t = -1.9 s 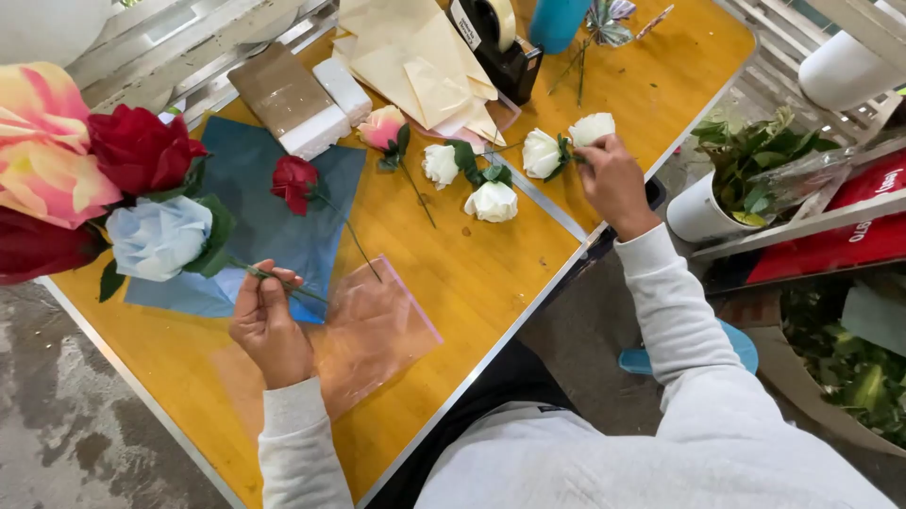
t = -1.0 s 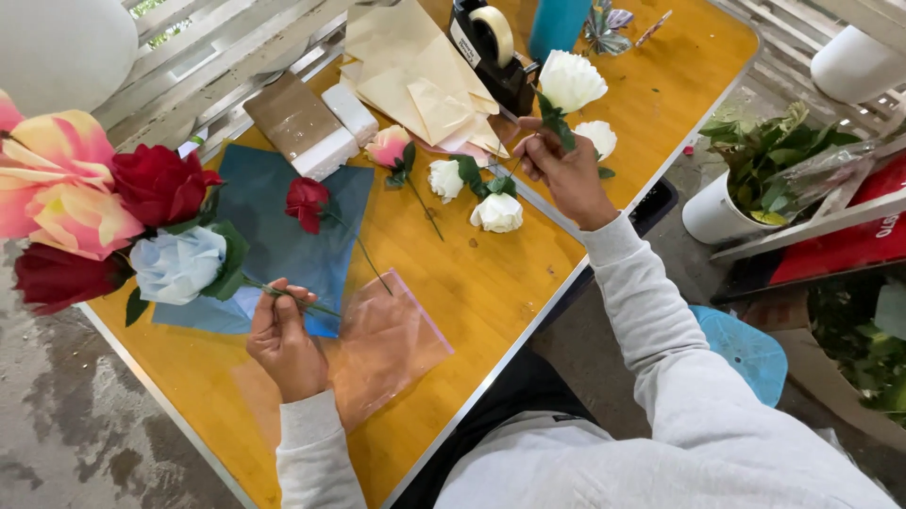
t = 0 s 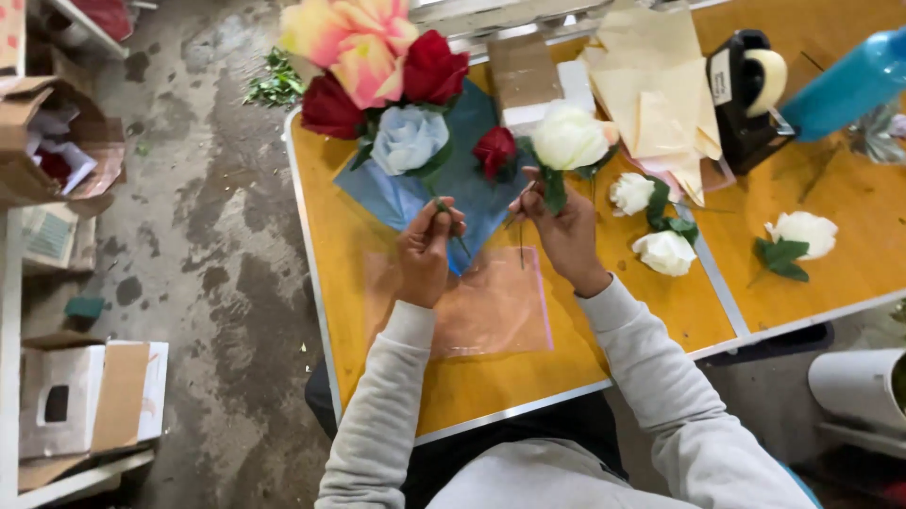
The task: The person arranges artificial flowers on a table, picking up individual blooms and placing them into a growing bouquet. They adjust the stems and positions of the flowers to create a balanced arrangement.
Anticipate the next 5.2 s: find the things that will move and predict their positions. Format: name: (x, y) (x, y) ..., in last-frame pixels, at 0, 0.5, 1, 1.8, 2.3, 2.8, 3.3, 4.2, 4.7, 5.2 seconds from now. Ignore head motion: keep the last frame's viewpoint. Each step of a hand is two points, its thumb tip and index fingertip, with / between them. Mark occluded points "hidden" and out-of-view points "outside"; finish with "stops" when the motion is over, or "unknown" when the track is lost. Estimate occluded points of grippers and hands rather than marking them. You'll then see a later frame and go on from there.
bouquet of pink, red and blue artificial flowers: (379, 88) (394, 84) (400, 84) (391, 89) (389, 92) (399, 93) (407, 94) (420, 89) (412, 88) (395, 84)
large cream-white artificial rose: (569, 139) (482, 120) (478, 129) (492, 138) (487, 134) (498, 135) (498, 137) (503, 148) (498, 146) (487, 140)
white artificial rose with dark leaves: (803, 235) (803, 235) (803, 235) (803, 235) (803, 235) (803, 235) (803, 235) (803, 235) (807, 234) (789, 183)
left hand: (444, 215)/(448, 201) (443, 213)/(449, 198) (444, 213)/(451, 199) (439, 212)/(448, 199) (440, 213)/(449, 199) (445, 215)/(456, 202) (447, 217)/(458, 204) (456, 222)/(464, 211) (460, 221)/(468, 210) (453, 221)/(459, 208)
right hand: (526, 194)/(526, 174) (462, 192)/(461, 181) (455, 198)/(454, 184) (474, 198)/(477, 197) (467, 200)/(473, 192) (475, 197)/(480, 190) (472, 196)/(476, 191) (499, 206)/(502, 192) (764, 269)/(782, 289) (776, 240)/(768, 245)

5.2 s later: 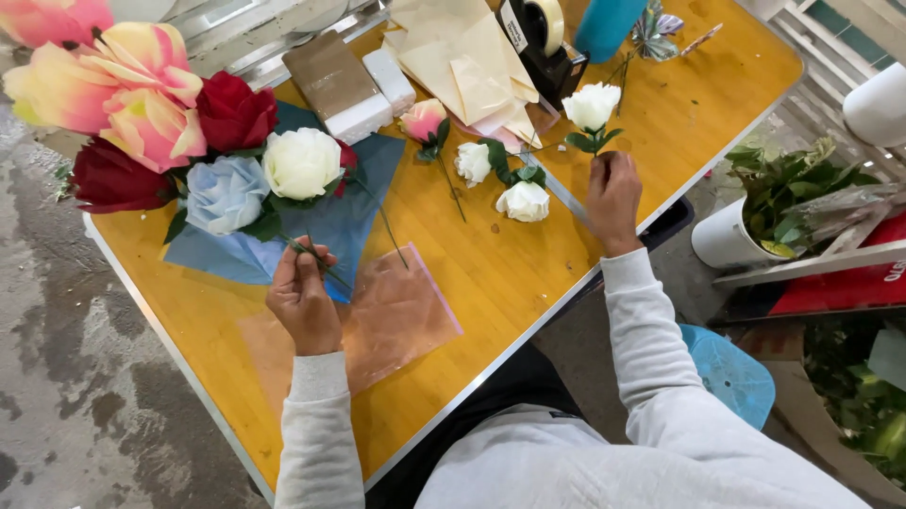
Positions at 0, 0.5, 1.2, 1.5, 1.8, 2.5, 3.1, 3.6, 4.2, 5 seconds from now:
bouquet of pink, red and blue artificial flowers: (167, 141) (167, 143) (172, 140) (164, 144) (166, 146) (187, 137) (190, 131) (190, 140) (204, 136) (164, 134)
large cream-white artificial rose: (303, 163) (301, 165) (303, 161) (298, 161) (302, 166) (307, 155) (303, 151) (304, 159) (316, 158) (284, 152)
white artificial rose with dark leaves: (592, 106) (603, 87) (555, 120) stops
small ruffled white artificial rose: (473, 163) (473, 163) (471, 163) (473, 138) (477, 165) (466, 170) stops
white artificial rose: (522, 202) (522, 202) (522, 202) (522, 202) (522, 202) (495, 124) (201, 260) (193, 246) (196, 249) (337, 209)
left hand: (306, 256)/(307, 240) (305, 255)/(307, 239) (304, 256)/(305, 241) (301, 253)/(307, 239) (299, 256)/(300, 240) (300, 254)/(300, 240) (286, 257)/(304, 244) (292, 257)/(307, 257) (294, 256)/(308, 251) (280, 256)/(282, 240)
right hand: (599, 159)/(596, 166) (565, 150)/(559, 152) (520, 156)/(519, 154) (523, 121)/(523, 123) (522, 148)/(520, 154) (460, 178)/(450, 175) (278, 273)/(275, 266) (287, 265)/(280, 261) (281, 265)/(276, 262) (373, 268)/(374, 265)

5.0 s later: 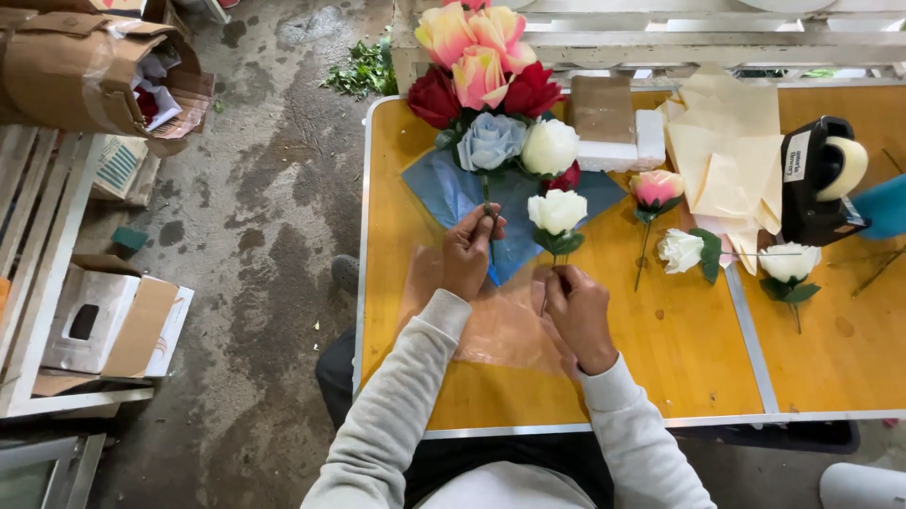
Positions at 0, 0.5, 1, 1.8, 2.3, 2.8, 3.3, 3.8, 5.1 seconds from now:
bouquet of pink, red and blue artificial flowers: (483, 88) (478, 92) (466, 86) (476, 97) (492, 103) (496, 102) (496, 107) (472, 84) (497, 93)
large cream-white artificial rose: (549, 147) (547, 150) (539, 139) (631, 170) (556, 167) (567, 162) (562, 167) (647, 153) (593, 143)
left hand: (487, 219)/(496, 209) (488, 220)/(498, 210) (484, 217)/(492, 207) (500, 226)/(512, 218) (508, 229)/(518, 220) (510, 232)/(523, 221) (510, 234)/(523, 222) (484, 220)/(497, 214) (511, 230)/(516, 215)
right hand: (548, 275)/(549, 274) (586, 465)/(504, 402) (504, 294)/(504, 269) (564, 216)/(558, 213) (530, 231)/(525, 220) (540, 228)/(532, 220) (534, 229)/(527, 221) (575, 212)/(584, 192) (552, 220)/(547, 204)

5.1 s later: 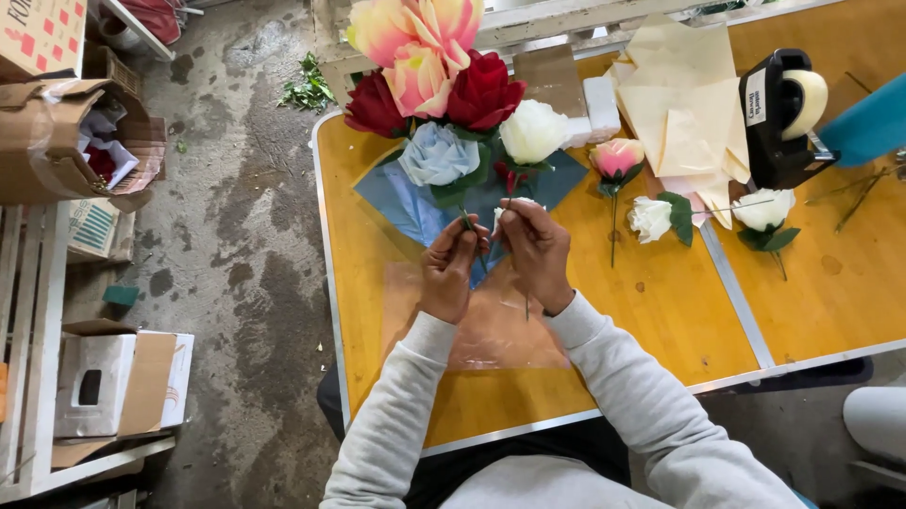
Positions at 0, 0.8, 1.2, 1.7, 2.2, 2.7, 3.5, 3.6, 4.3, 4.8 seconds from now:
bouquet of pink, red and blue artificial flowers: (428, 96) (411, 98) (435, 105) (447, 97) (478, 101) (478, 92) (504, 90) (484, 101) (467, 103) (475, 104)
large cream-white artificial rose: (534, 131) (507, 148) (525, 148) (528, 149) (539, 165) (536, 156) (554, 163) (541, 168) (526, 170) (531, 170)
left hand: (471, 233)/(473, 217) (468, 233)/(466, 215) (478, 237)/(477, 217) (480, 239)/(480, 218) (482, 242)/(479, 221) (480, 240)/(479, 235) (494, 246)/(493, 230) (489, 243)/(490, 229) (483, 243)/(485, 227) (483, 246)/(489, 231)
right hand: (508, 216)/(499, 201) (490, 229)/(485, 216) (496, 226)/(492, 213) (493, 226)/(489, 213) (488, 230)/(487, 220) (488, 230)/(487, 219) (493, 228)/(494, 213) (486, 229)/(486, 214) (488, 234)/(482, 224) (492, 231)/(488, 227)

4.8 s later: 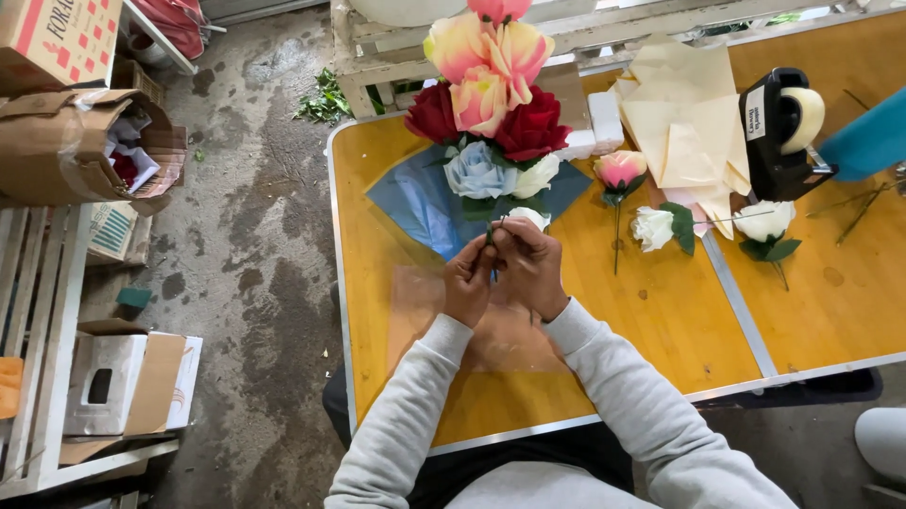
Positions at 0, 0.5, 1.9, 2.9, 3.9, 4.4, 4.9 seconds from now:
bouquet of pink, red and blue artificial flowers: (483, 113) (457, 137) (468, 94) (502, 94) (524, 93) (520, 96) (489, 98)
large cream-white artificial rose: (535, 175) (544, 193) (525, 153) (545, 162) (567, 154) (557, 162) (541, 163)
left hand: (488, 249)/(494, 234) (486, 248)/(491, 237) (489, 235)/(499, 227) (490, 240)/(483, 249) (494, 249)/(488, 250) (495, 247)/(501, 255) (486, 245)/(496, 242)

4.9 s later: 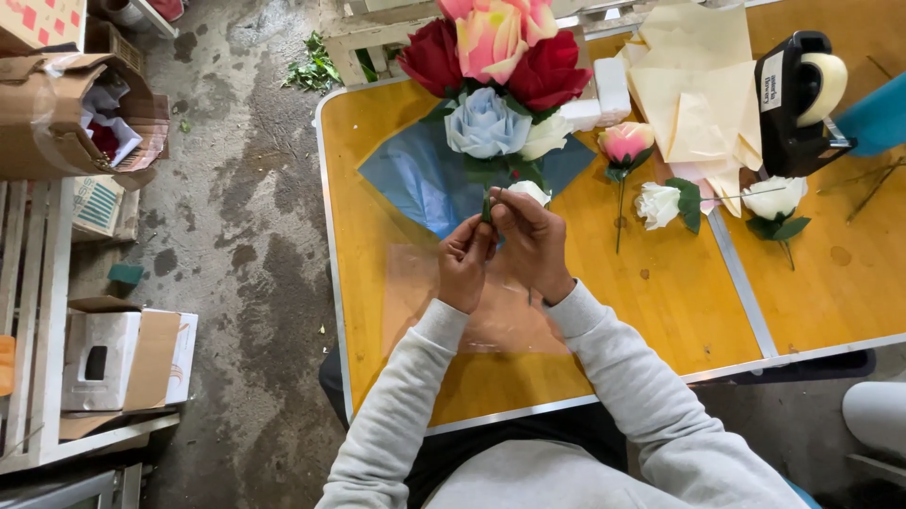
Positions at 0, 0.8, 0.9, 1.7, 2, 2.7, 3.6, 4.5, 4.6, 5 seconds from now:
large cream-white artificial rose: (546, 136) (545, 135) (548, 140) (553, 153) (556, 146) (562, 138) (548, 130) (549, 139) (547, 140) (542, 134)
left hand: (486, 223)/(497, 220) (484, 226)/(496, 220) (486, 225)/(497, 220) (496, 232)/(507, 224) (499, 233)/(507, 223) (498, 233)/(507, 224) (494, 228)/(503, 229) (498, 232)/(507, 231) (499, 233)/(507, 230) (498, 231)/(511, 237)
right hand: (496, 209)/(494, 191) (493, 211)/(495, 207) (495, 210)/(495, 204) (513, 203)/(512, 202) (517, 201)/(516, 196) (514, 196)/(508, 189) (496, 208)/(486, 194) (498, 209)/(495, 198) stops

